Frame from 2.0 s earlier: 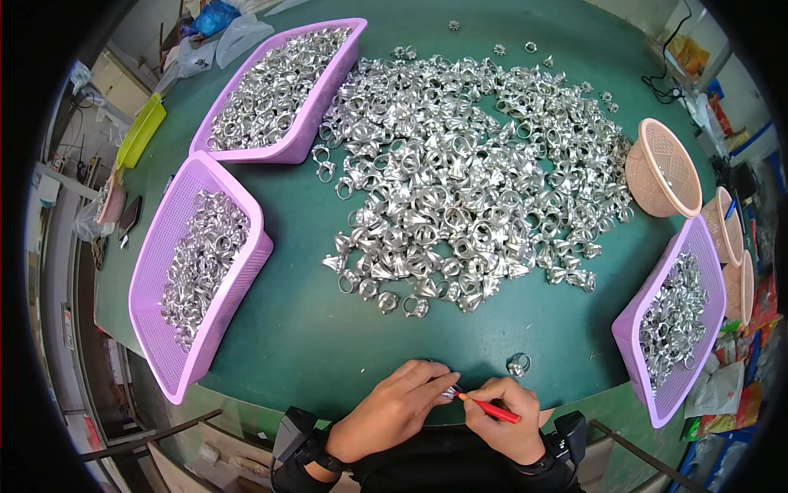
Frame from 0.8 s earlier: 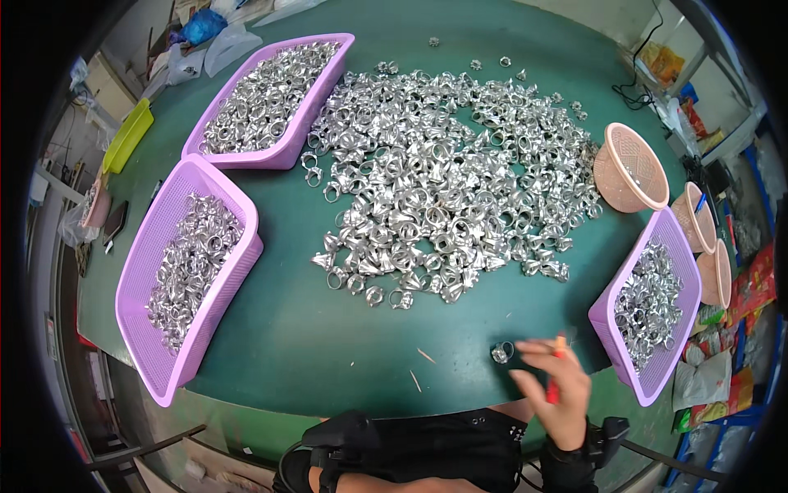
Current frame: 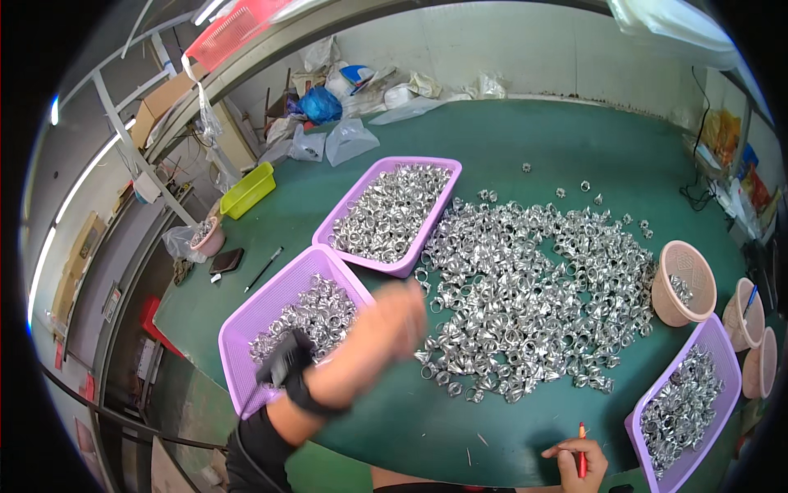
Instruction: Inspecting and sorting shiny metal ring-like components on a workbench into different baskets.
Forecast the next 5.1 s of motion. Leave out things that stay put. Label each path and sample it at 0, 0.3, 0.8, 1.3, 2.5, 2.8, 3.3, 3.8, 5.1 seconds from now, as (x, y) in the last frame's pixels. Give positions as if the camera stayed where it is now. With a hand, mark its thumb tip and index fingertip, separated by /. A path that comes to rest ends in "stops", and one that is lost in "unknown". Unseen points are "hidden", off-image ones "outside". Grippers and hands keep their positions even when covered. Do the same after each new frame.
red craft knife: (582, 454) (583, 462) (583, 456) (552, 430) (560, 449) (554, 452) (546, 461) (550, 464) (554, 466)
shiny metal ring: hidden hidden hidden hidden (521, 436) (514, 449) (507, 462) stops
left hand: (414, 299)/(421, 327) (414, 262)/(408, 244) (491, 397)/(491, 361) (479, 432)/(481, 408) (480, 464)/(486, 449) (481, 469)/(483, 450) (487, 474)/(480, 450) (488, 475)/(484, 452) (486, 478)/(492, 449)
right hand: (559, 456)/(560, 448) (573, 455)/(565, 450) (552, 458)/(565, 445) (525, 433)/(533, 430) (523, 453)/(532, 446) (511, 465)/(527, 447) (502, 477)/(528, 456) stops

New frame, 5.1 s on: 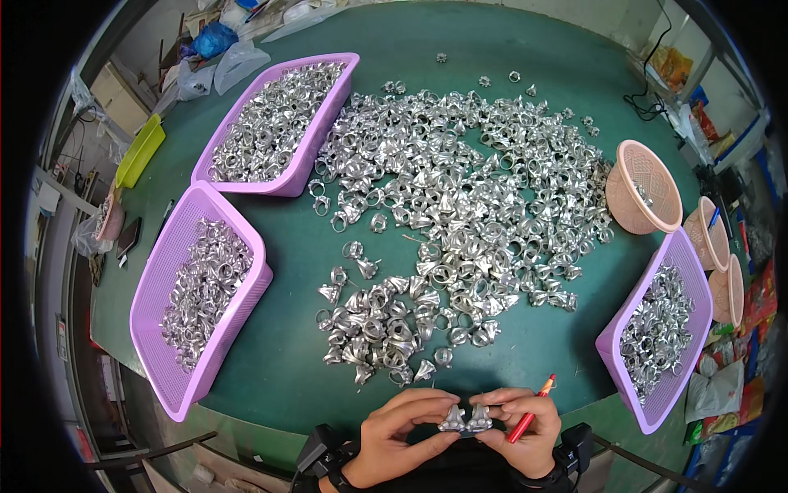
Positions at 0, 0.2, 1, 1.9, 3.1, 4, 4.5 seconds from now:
red craft knife: (531, 412) (529, 410) (521, 405) (550, 427) hidden hidden (168, 247)
purple basket, partly filled: (198, 296) (198, 296) (198, 296) (198, 296) (226, 301) (151, 314) (141, 309)
shiny metal ring: (453, 419) (454, 417) (452, 411) (413, 435) hidden hidden hidden
left hand: (453, 435)/(452, 400) (451, 433)/(451, 398) (452, 427)/(456, 396) (439, 393)/(429, 437) (175, 376)/(169, 367) (132, 374)/(133, 362) (128, 361)/(129, 354)
right hand: (474, 435)/(504, 406) (472, 437)/(502, 408) (477, 430)/(492, 402) (473, 472)/(481, 471) (514, 355)/(505, 380) (174, 259)/(182, 261) (163, 242)/(170, 247)

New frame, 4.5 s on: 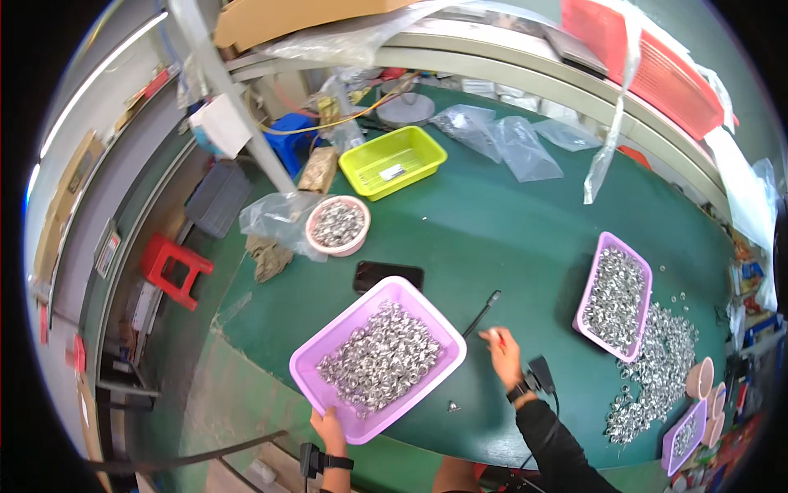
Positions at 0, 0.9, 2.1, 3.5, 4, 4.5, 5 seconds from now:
red craft knife: (496, 338) (522, 403) (624, 387) (615, 384) (606, 429) (616, 379) (620, 336)
purple basket, partly filled: (378, 359) (358, 345) (366, 344) stops
purple plastic basket: (614, 297) (614, 297) (614, 297) (613, 296) (595, 299) (521, 352) (541, 354)
batch of shiny metal rings: (614, 298) (614, 298) (614, 298) (614, 296) (595, 299) (521, 352) (541, 356)
left hand: (335, 408)/(331, 398) (322, 395)/(321, 393) (520, 408)/(521, 395) (602, 366)/(603, 351) (556, 362)/(563, 356) (461, 416)/(471, 408) (470, 443)/(474, 432)
right hand: (493, 332)/(488, 334) (515, 410)/(514, 396) (627, 392)/(625, 384) (615, 389)/(616, 384) (608, 428)/(606, 428) (604, 409)/(608, 402) (624, 329)/(623, 317)

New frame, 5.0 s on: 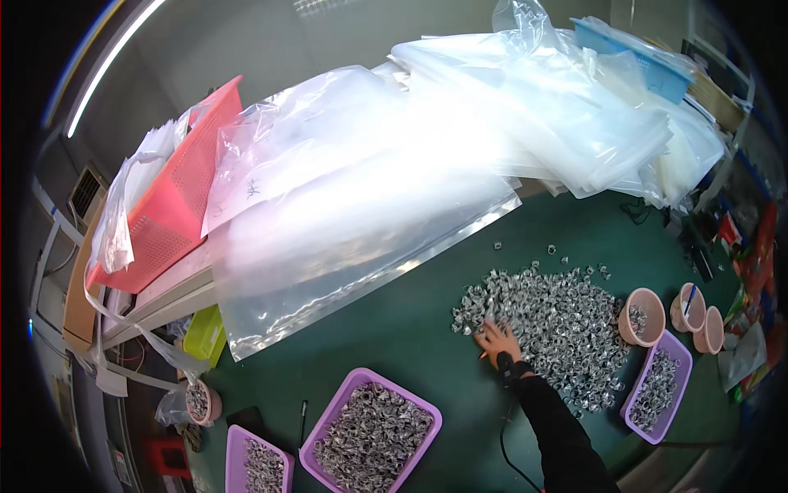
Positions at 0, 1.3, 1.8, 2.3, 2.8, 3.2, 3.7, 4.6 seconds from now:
red craft knife: (484, 355) hidden hidden hidden outside (516, 426) (524, 435) (540, 491)
purple plastic basket: (371, 435) (399, 466) (421, 485) stops
batch of shiny metal rings: (371, 436) (400, 467) (421, 486) stops
right hand: (486, 344)/(478, 334) (476, 451)/(488, 453) (515, 479)/(517, 478) outside (532, 489)/(531, 487) (512, 416)/(514, 408) (514, 430)/(519, 426) (533, 482)/(542, 479)

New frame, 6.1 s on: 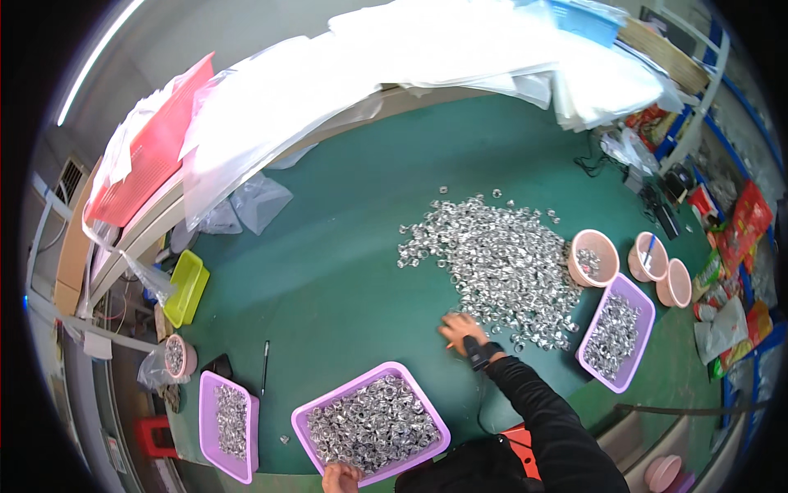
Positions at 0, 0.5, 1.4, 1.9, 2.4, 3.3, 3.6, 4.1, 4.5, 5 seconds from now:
red craft knife: (451, 345) (494, 364) (500, 361) stops
purple plastic basket: (371, 423) (368, 427) (387, 434) (388, 435) (384, 433) (383, 432) (388, 425) (377, 434) (376, 439) (375, 430)
batch of shiny metal rings: (371, 424) (368, 428) (387, 428) (391, 431) (383, 422) (379, 413) (380, 404) (375, 414) (376, 421) (370, 397)
left hand: (335, 465)/(340, 468) (330, 461)/(337, 465) (320, 469)/(330, 483) (322, 473)/(330, 485) (312, 462)/(319, 472) (308, 456)/(313, 463) (305, 449)/(308, 456) (302, 455)/(306, 461) (292, 474)/(302, 470) (280, 434)/(295, 446)
right hand: (447, 344)/(442, 328) (494, 369)/(496, 359) (454, 416)/(456, 429) (458, 422)/(457, 430) (449, 410)/(452, 420) (448, 399)/(452, 410) (462, 390)/(452, 397) (424, 341)/(425, 331) (445, 390)/(432, 415) (442, 360)/(434, 380)

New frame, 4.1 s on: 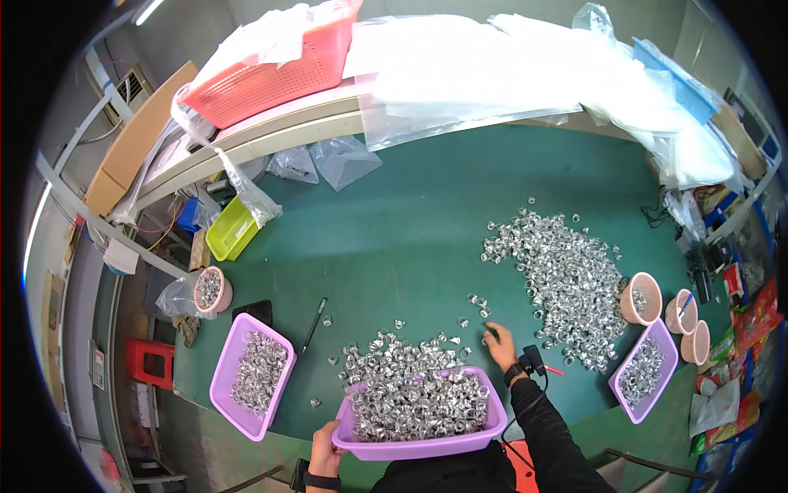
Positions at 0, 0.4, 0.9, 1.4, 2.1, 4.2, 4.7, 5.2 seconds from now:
purple plastic basket: (419, 414) (418, 415) (417, 405) (418, 397) (421, 410) hidden hidden hidden
batch of shiny metal rings: (414, 394) (414, 400) (412, 374) (413, 345) (422, 359) stops
left hand: (336, 419)/(339, 427) (319, 437)/(329, 435) (321, 393)/(334, 409) (322, 372)/(333, 390) (341, 384)/(345, 397) (363, 362)/(350, 353) (343, 352)/(340, 345) (355, 302)/(350, 290)
right hand: (486, 334)/(488, 325) (506, 383)/(485, 404) (508, 354)/(495, 372) (506, 345)/(497, 362) (510, 348)/(505, 372) unknown

